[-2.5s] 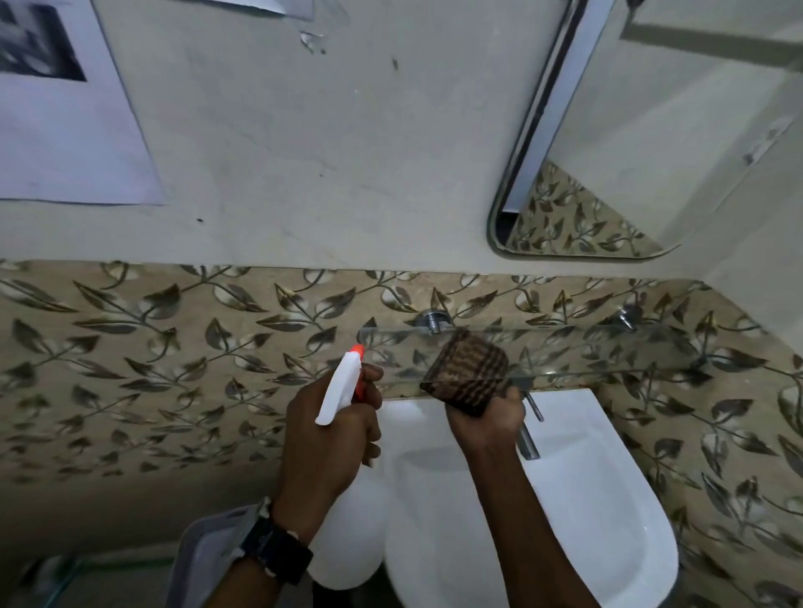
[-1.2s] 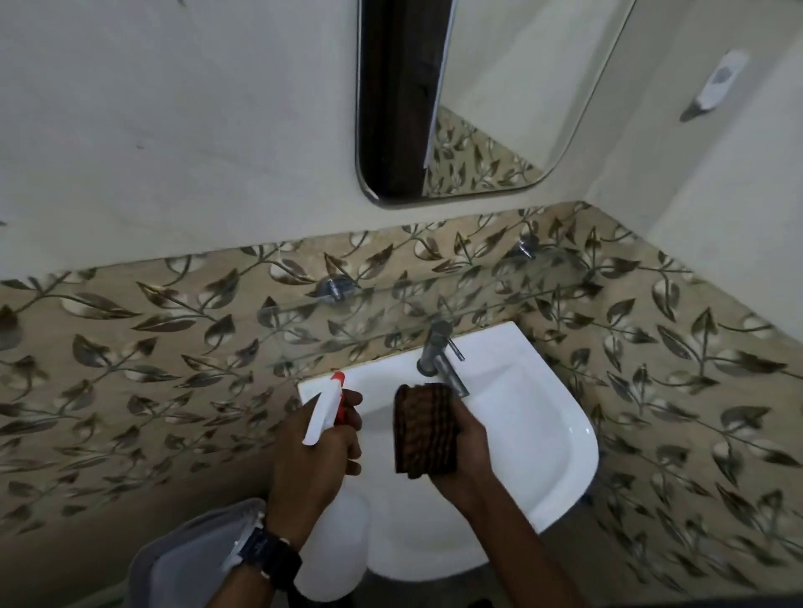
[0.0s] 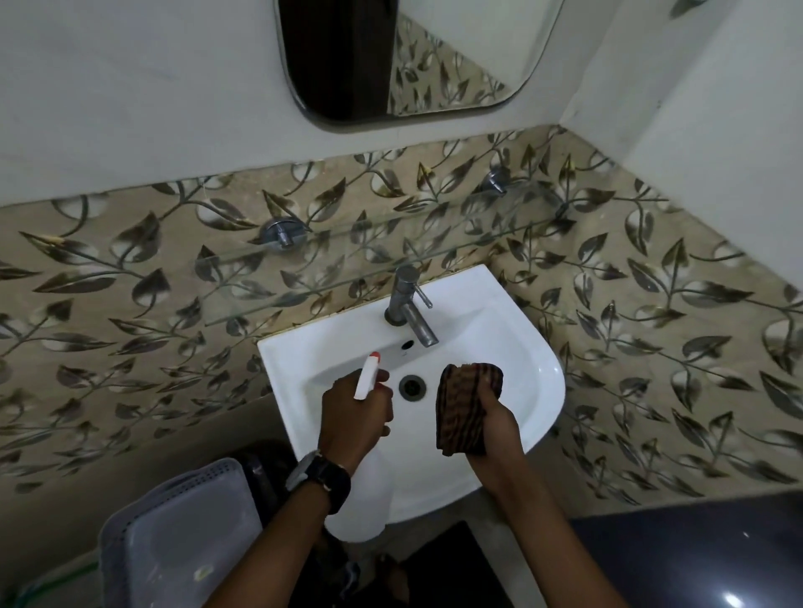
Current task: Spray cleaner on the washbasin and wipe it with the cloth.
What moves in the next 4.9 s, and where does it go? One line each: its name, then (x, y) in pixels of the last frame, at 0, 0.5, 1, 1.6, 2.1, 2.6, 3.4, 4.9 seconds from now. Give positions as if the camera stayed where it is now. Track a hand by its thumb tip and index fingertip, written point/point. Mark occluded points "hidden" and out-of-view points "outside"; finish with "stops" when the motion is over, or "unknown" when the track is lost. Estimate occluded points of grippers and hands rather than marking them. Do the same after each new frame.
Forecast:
white spray bottle with red nozzle: (364, 461) (432, 427) (431, 444) (379, 480) (276, 540) (192, 578) (244, 477) (226, 506)
brown checked cloth: (465, 407) (528, 419) (538, 428) (543, 434) (477, 420) (421, 414) (361, 321) (286, 413)
left hand: (382, 389)/(391, 378) (449, 358)/(457, 372) (473, 378)/(477, 393) (462, 439)/(448, 467) (372, 488)/(357, 514) (275, 473)/(260, 505) (239, 421)/(248, 423) (226, 453)/(239, 427)
right hand: (483, 381)/(453, 384) (548, 390)/(512, 392) (554, 400)/(519, 402) (562, 408)/(527, 407) (499, 396)/(468, 394) (436, 390)/(410, 389) (343, 322)/(365, 299) (277, 426)/(283, 389)

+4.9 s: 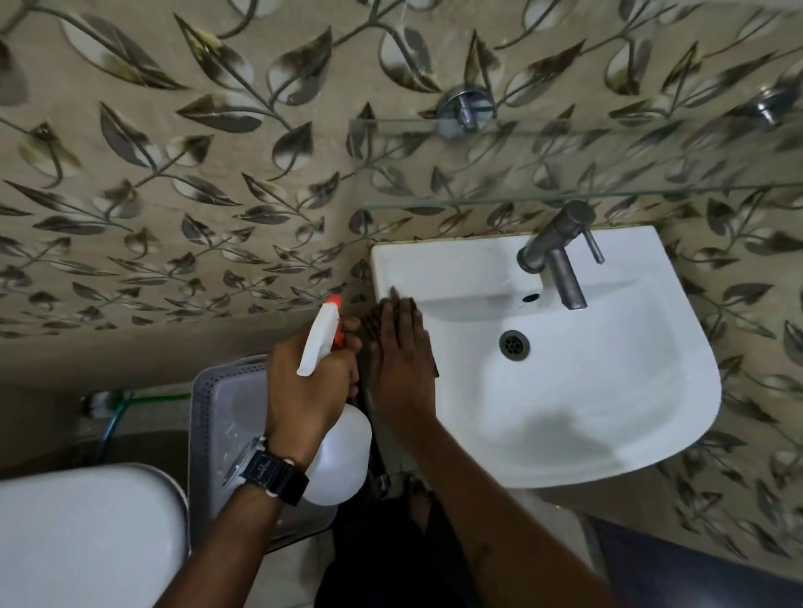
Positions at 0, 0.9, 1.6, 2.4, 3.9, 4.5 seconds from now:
white spray bottle with red nozzle: (335, 420) (461, 501) (526, 465) (507, 413) (520, 393) (512, 441)
brown checked cloth: (391, 333) (527, 463) (678, 381) (634, 244) (635, 245) (682, 344)
left hand: (342, 362)/(362, 340) (486, 436)/(527, 416) (545, 415)/(580, 378) (517, 371)/(535, 353) (516, 350)/(553, 318) (518, 388)/(559, 359)
right hand: (380, 344)/(393, 307) (532, 487)/(531, 447) (683, 397)/(694, 373) (635, 252)/(648, 227) (635, 260)/(643, 237) (683, 363)/(693, 341)

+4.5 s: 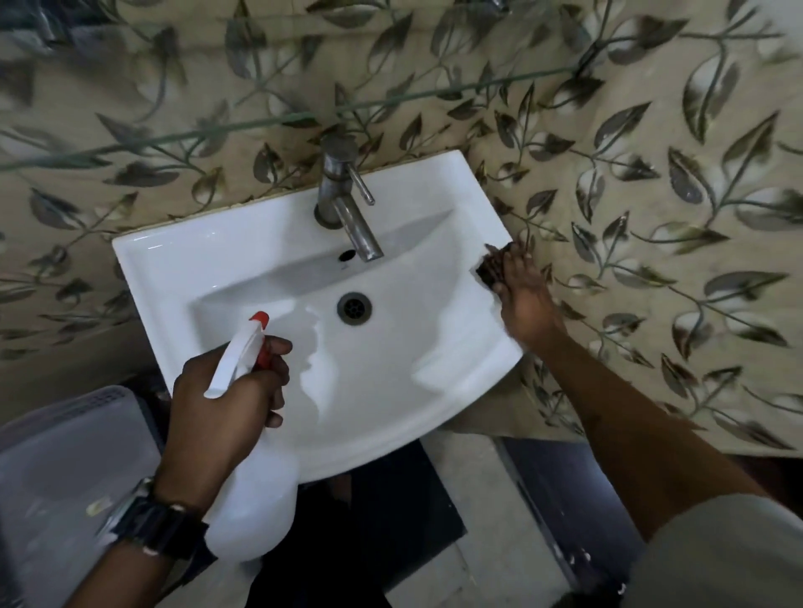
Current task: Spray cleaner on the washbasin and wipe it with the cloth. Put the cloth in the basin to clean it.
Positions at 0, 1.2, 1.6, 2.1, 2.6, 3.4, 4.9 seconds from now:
white spray bottle with red nozzle: (255, 454) (101, 521) (71, 510) outside (19, 512) outside (39, 601)
brown checked cloth: (499, 266) (256, 452) (185, 403) (130, 263) (275, 215) (56, 407) (63, 470)
left hand: (271, 381)/(296, 336) (117, 439)/(148, 404) (72, 441)/(93, 372) (1, 431)/(15, 383) (27, 434)/(43, 404) outside (47, 554)/(3, 606)
right hand: (501, 284)/(510, 260) (255, 481)/(265, 429) (176, 433)/(184, 380) (126, 285)/(149, 251) (277, 234)/(289, 198) (80, 362)/(17, 389) (97, 505)/(68, 455)

